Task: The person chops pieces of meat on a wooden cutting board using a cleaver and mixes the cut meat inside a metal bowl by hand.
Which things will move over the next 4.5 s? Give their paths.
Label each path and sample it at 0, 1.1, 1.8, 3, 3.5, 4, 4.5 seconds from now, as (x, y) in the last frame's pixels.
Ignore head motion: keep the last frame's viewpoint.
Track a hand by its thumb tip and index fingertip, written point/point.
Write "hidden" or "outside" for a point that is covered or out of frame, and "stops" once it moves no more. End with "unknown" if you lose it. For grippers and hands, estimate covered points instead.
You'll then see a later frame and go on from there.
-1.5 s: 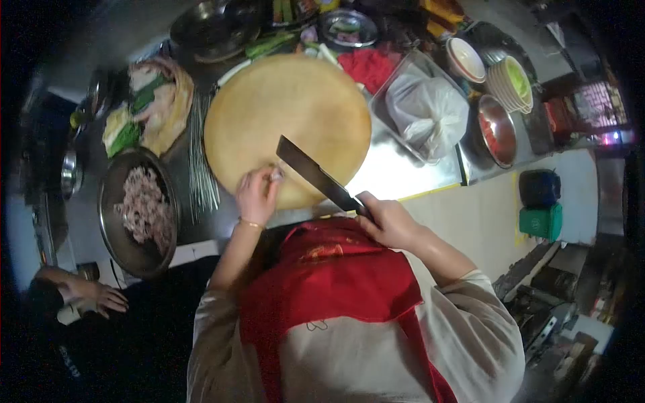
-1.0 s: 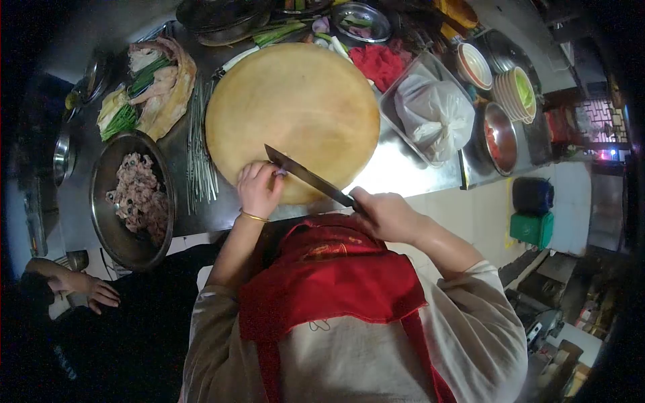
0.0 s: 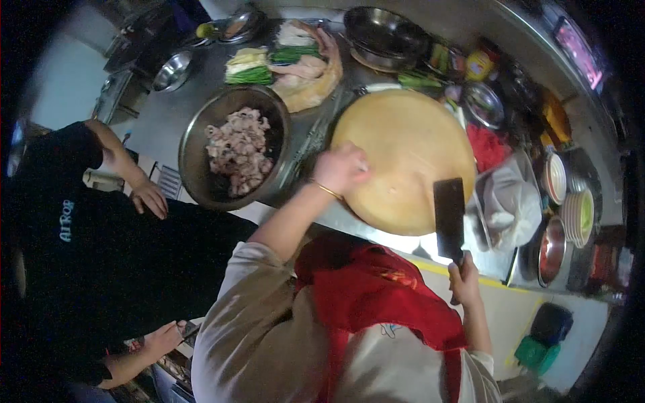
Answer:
steel cleaver: (450, 224) (434, 207) (408, 218) (444, 223) (444, 218) stops
small pink meat piece: hidden (388, 192) (382, 197) (342, 158) hidden hidden hidden
small pink meat piece: hidden hidden hidden hidden hidden (350, 167) (386, 198)
left hand: (361, 168)/(355, 158) (385, 197)/(388, 188) (381, 202)/(380, 193) (350, 159)/(338, 150) (250, 151)/(254, 142) (351, 175)/(353, 156) (384, 206)/(391, 191)
right hand: (451, 266)/(456, 257) (439, 259)/(449, 249) (423, 267)/(431, 255) (445, 268)/(451, 260) stops

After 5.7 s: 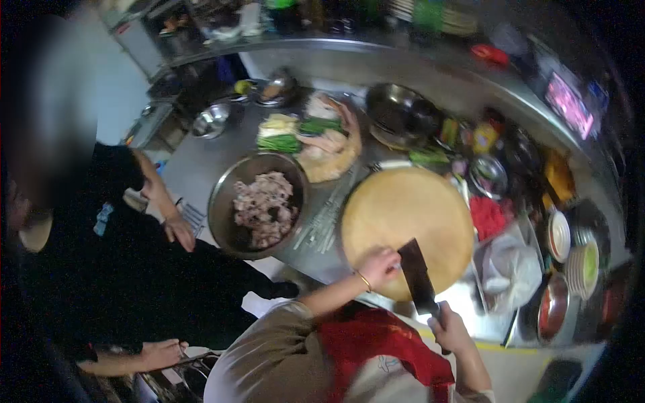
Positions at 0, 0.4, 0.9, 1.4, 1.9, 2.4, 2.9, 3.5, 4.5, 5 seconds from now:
steel cleaver: (419, 282) (417, 278) (413, 275) (451, 283) (453, 276) (452, 271) (411, 274) (401, 273) (422, 307) (443, 283)
small pink meat piece: hidden hidden hidden hidden hidden (288, 198) (382, 260) (383, 259) (388, 260) (351, 226)
left hand: (395, 270)/(395, 263) (397, 270)/(395, 263) (394, 267)/(392, 260) (404, 272)/(402, 263) (288, 194)/(278, 173) (296, 206)/(294, 194) (382, 265)/(382, 254) (383, 262)/(381, 255) (380, 266)/(379, 257) (356, 231)/(350, 221)
right hand: (429, 320)/(435, 309) (429, 313)/(434, 302) (428, 308)/(433, 300) (456, 319)/(458, 315) (452, 310)/(455, 307) (447, 308)/(454, 304) (420, 318)/(428, 305) (413, 314)/(421, 304) (436, 342)/(441, 335) (440, 320)/(445, 315)

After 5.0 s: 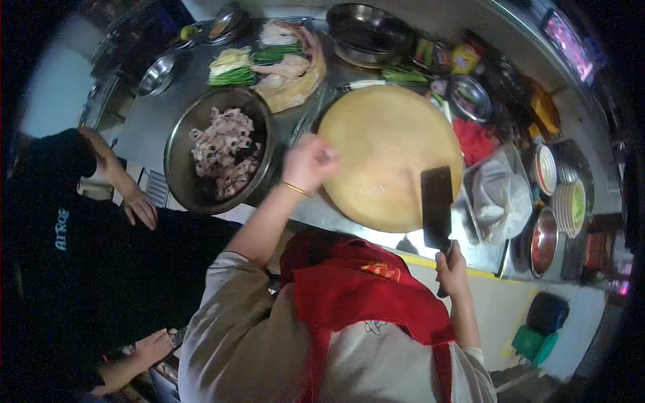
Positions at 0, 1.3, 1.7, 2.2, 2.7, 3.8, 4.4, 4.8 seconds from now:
steel cleaver: (437, 212) (434, 195) (438, 198) (422, 202) (399, 210) (414, 236) (442, 217) (441, 212)
small pink meat piece: hidden (316, 149) (360, 197) (371, 189) (368, 190) (373, 190) hidden hidden
left hand: (334, 159)/(326, 148) (322, 150)/(324, 140) (361, 201)/(366, 189) (370, 197)/(368, 189) (367, 194)/(365, 186) (373, 197)/(370, 187) (249, 143)/(239, 128) (240, 162)/(237, 151)
right hand: (439, 254)/(443, 247) (435, 242)/(442, 238) (435, 244)/(444, 238) (430, 253)/(437, 244) (414, 259)/(421, 246) (432, 281)/(437, 269) (441, 260)/(446, 253) (440, 254)/(446, 247)

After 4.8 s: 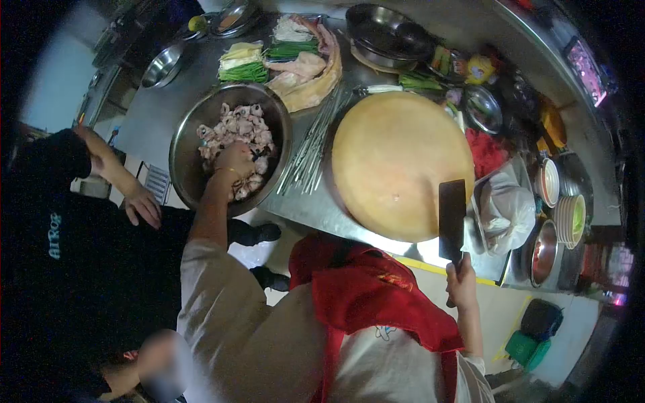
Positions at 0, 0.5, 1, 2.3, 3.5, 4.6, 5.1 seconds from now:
steel cleaver: (453, 224) (436, 220) (409, 221) (431, 250) (444, 218) (422, 222) (411, 205)
small pink meat piece: hidden hidden hidden hidden (357, 175) (396, 204) (393, 208)
left hand: (251, 163)/(248, 152) (377, 196)/(373, 181) (377, 201)/(375, 194) (380, 203)/(379, 188) (356, 184)/(360, 168) (393, 206)/(394, 201) (391, 206)/(392, 202)
right hand: (450, 265)/(455, 257) (442, 270)/(449, 260) (423, 272)/(430, 259) (451, 290)/(455, 279) (441, 263)/(448, 259) (430, 273)/(439, 260) (420, 253)/(430, 243)

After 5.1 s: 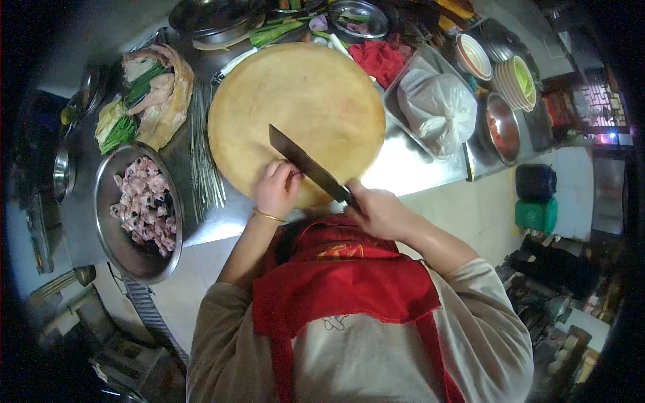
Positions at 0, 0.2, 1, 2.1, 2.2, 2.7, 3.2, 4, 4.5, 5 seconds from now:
steel cleaver: (308, 166) (290, 156) (371, 159) (350, 137) (351, 136) (348, 137) (328, 164) (303, 170) (356, 199) (370, 158)
small pink meat piece: (298, 175) (296, 175) (294, 161) hidden hidden hidden hidden hidden hidden hidden
left hand: (296, 175)/(293, 171) (294, 176)/(292, 171) (301, 167)/(290, 160) (165, 212)/(154, 198) (151, 206)/(146, 194) (128, 197)/(133, 192) (285, 176)/(276, 162) (283, 174)/(278, 168) (285, 176)/(278, 167) (168, 178)/(148, 169)
right hand: (346, 210)/(352, 192) (328, 198)/(333, 182) (391, 204)/(393, 196) (374, 178)/(379, 173) (375, 178)/(380, 173) (376, 180)/(379, 173) (369, 210)/(372, 191) (340, 213)/(345, 196) (397, 235)/(397, 221) (392, 202)/(394, 194)

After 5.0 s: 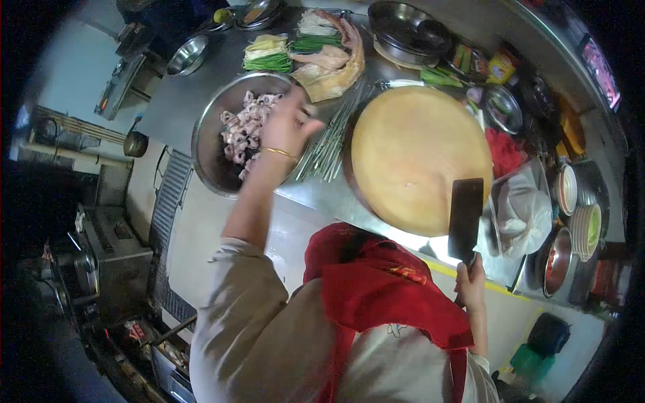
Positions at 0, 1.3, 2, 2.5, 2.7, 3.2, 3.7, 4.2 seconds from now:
steel cleaver: (465, 222) (455, 212) (413, 203) (414, 207) (437, 239) (458, 220) (454, 205) (455, 206)
left hand: (316, 126)/(305, 107) (390, 186)/(393, 178) (385, 188)/(388, 182) (384, 188)/(387, 182) (389, 192)/(392, 177) (316, 127)/(302, 105) (283, 145)/(283, 135) (287, 151)/(294, 138)
right hand: (460, 264)/(465, 260) (454, 262)/(463, 255) (425, 254)/(433, 240) (427, 255)/(434, 243) (452, 285)/(456, 274) (455, 262)/(460, 256) (454, 249)/(458, 243) (454, 249)/(458, 243)

